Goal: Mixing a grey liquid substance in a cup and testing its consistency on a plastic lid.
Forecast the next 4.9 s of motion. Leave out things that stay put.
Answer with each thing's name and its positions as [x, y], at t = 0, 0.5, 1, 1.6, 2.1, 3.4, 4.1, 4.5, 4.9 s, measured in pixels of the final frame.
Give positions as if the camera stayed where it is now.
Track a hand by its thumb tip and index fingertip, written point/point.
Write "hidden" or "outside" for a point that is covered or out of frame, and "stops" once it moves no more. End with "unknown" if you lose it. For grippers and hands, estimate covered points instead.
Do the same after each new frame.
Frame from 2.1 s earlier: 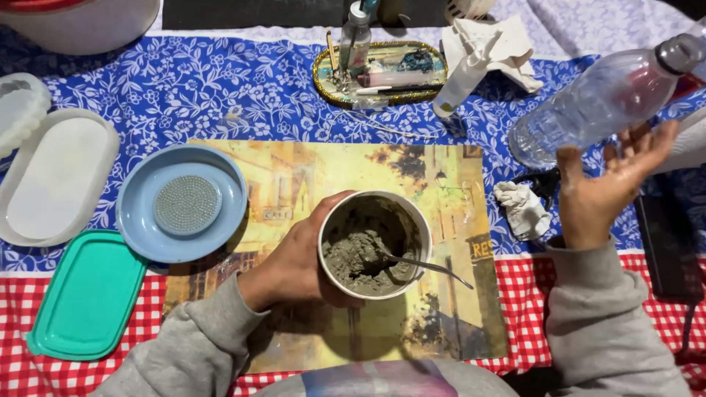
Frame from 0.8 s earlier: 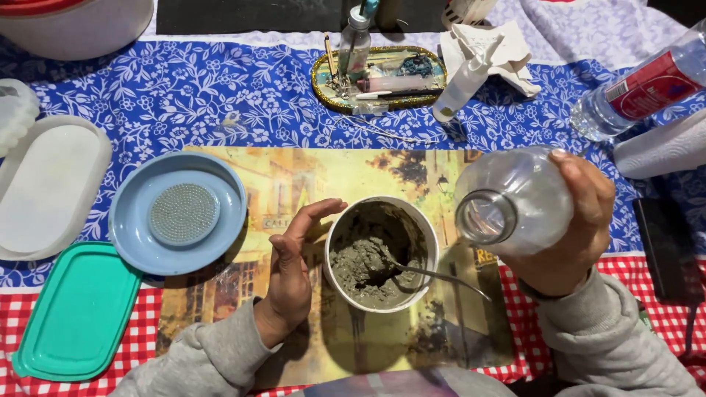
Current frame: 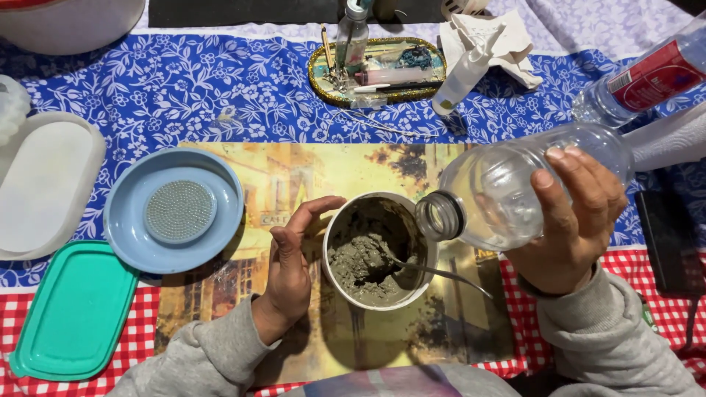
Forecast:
clear unlabelled water bottle: [532, 185] [533, 183] [534, 179] [536, 178] [532, 179] [610, 105] [604, 89] [575, 91] [556, 96]
metal spoon: [431, 270] [431, 270] [431, 270] [431, 270] [431, 270] [431, 270] [431, 270] [431, 270] [428, 251]
left hand: [275, 229]/[341, 202] [275, 229]/[341, 201] [276, 227]/[342, 202] [276, 227]/[343, 201] [276, 227]/[343, 202] [384, 314]/[347, 197] [378, 307]/[367, 194] [381, 308]/[365, 198] [369, 285]/[338, 192]
right hand: [485, 198]/[535, 170] [486, 195]/[524, 171] [490, 193]/[520, 170] [494, 191]/[521, 168] [488, 193]/[516, 168] [555, 129]/[649, 78] [566, 108]/[643, 73] [554, 117]/[637, 71] [457, 266]/[455, 237]

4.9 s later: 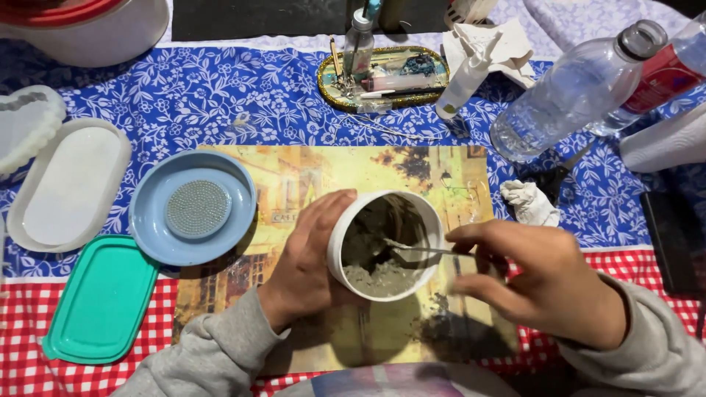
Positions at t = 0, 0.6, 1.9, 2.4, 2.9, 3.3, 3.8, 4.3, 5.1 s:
white plastic cup: [385, 246] [385, 248] [394, 252] [397, 256] [398, 258] [400, 262] stops
metal spoon: [435, 250] [420, 245] [418, 229] [419, 263] [426, 242] [427, 240] [411, 281] [426, 276] [419, 273]
left hand: [379, 287]/[349, 196] [379, 301]/[351, 203] [388, 300]/[366, 208] [385, 303]/[372, 215] [383, 302]/[372, 214] [393, 310]/[379, 218] [398, 315]/[382, 219] [386, 305]/[375, 215] [394, 316]/[380, 219]
right hand: [465, 269]/[463, 240] [448, 240]/[459, 237] [441, 245]/[456, 248] [432, 254]/[469, 276] [450, 248]/[481, 248] [453, 259]/[458, 253] [424, 267]/[443, 281] [467, 289]/[506, 305] [448, 291]/[454, 286]

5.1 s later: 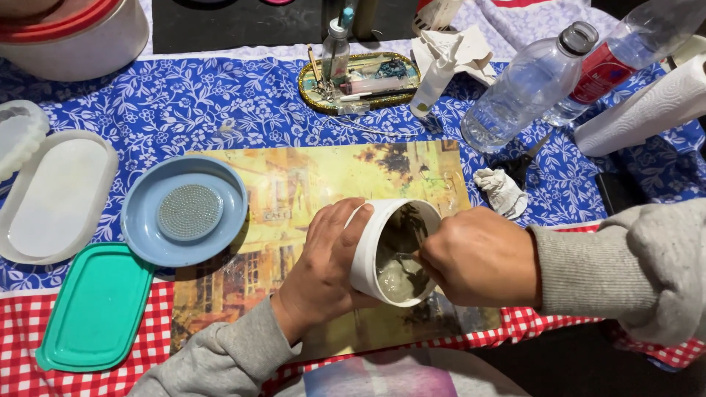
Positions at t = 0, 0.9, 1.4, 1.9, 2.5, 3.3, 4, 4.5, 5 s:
metal spoon: [414, 256] [432, 239] [421, 282] [414, 235] [416, 270] [427, 250] [415, 254] [428, 249] [411, 271]
right hand: [438, 274]/[443, 269] [472, 252]/[474, 247] [435, 274]/[468, 300] [440, 246]/[460, 245] [429, 273]/[447, 273] [460, 259]/[460, 250] [429, 249]/[469, 276] [462, 262]/[464, 253] [421, 269]/[450, 282]

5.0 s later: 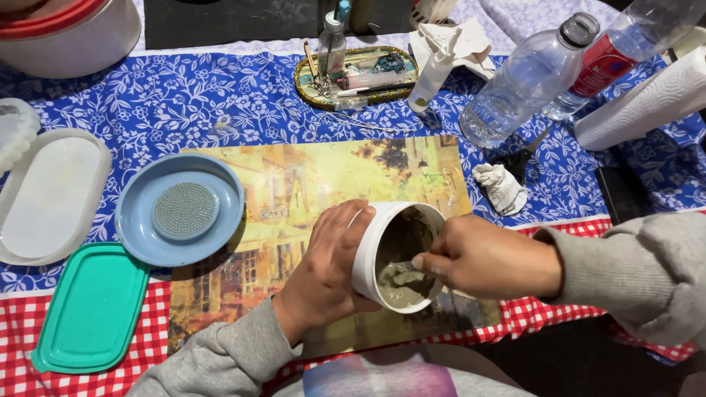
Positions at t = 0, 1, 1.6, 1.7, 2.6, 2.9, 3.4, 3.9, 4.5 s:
white plastic cup: [397, 256] [397, 253] [398, 252] [397, 251] [393, 244] [392, 242] [386, 235] [387, 244] [387, 248]
metal spoon: [408, 268] [412, 255] [425, 242] [435, 234] [416, 229] [436, 278] [405, 236] [430, 278] [414, 246]
left hand: [388, 306]/[372, 212] [385, 301]/[369, 210] [382, 305]/[366, 209] [382, 302]/[365, 209] [382, 295]/[359, 201] [384, 293]/[359, 198] [379, 287]/[355, 193] [378, 298]/[359, 196] [373, 299]/[363, 204]
right hand: [418, 266]/[448, 278] [437, 270]/[452, 265] [442, 246]/[470, 253] [451, 236]/[475, 244] [441, 243]/[488, 245] [465, 278]/[486, 261] [453, 263]/[489, 249] [476, 301]/[486, 258] [445, 273]/[466, 244]

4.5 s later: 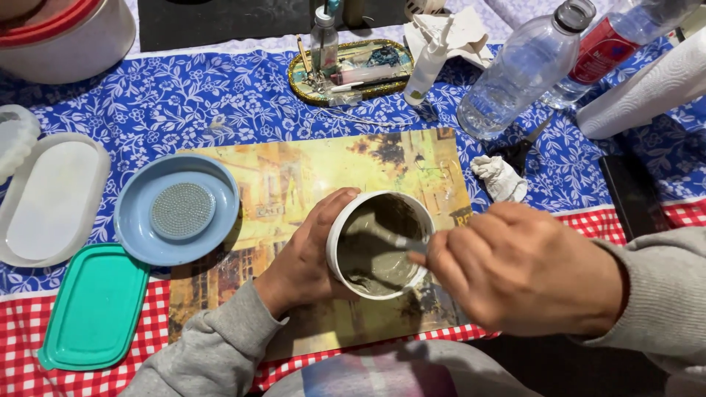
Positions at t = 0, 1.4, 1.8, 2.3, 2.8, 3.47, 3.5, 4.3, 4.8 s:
metal spoon: [403, 241] [406, 257] [402, 235] [407, 232] [394, 259] [383, 235] [385, 232] [376, 253] [391, 225]
right hand: [434, 268]/[455, 239] [419, 259]/[444, 256] [418, 242]/[447, 239] [438, 247]/[446, 241] [408, 261]/[428, 252] [416, 245]/[425, 237] [416, 243]/[426, 235] [394, 255]/[412, 245] [424, 232]/[432, 232]

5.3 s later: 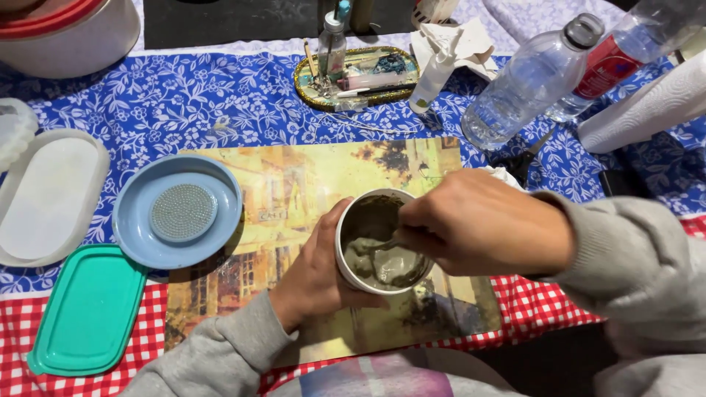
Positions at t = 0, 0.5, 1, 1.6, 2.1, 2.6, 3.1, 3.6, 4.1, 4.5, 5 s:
metal spoon: [388, 245] [413, 256] [412, 239] [416, 257] [429, 233] [419, 226] [424, 228] [415, 229] [411, 245] [419, 220] [415, 235]
left hand: [384, 308]/[354, 199] [380, 308]/[357, 205] [372, 281]/[344, 209] [375, 282]/[344, 204] [375, 284]/[347, 208] [373, 280]/[342, 203] [373, 283]/[339, 202] [377, 283]/[339, 199] [378, 288]/[336, 200] [378, 284]/[340, 200] [377, 292]/[334, 197]
right hand: [407, 247]/[421, 240] [415, 260]/[405, 253] [428, 267]/[417, 237] [418, 258]/[403, 249] [434, 246]/[426, 226] [427, 210]/[421, 218] [417, 229]/[413, 221] [425, 229]/[416, 224] [415, 241]/[410, 242] [417, 219]/[413, 216] [420, 227]/[416, 233]

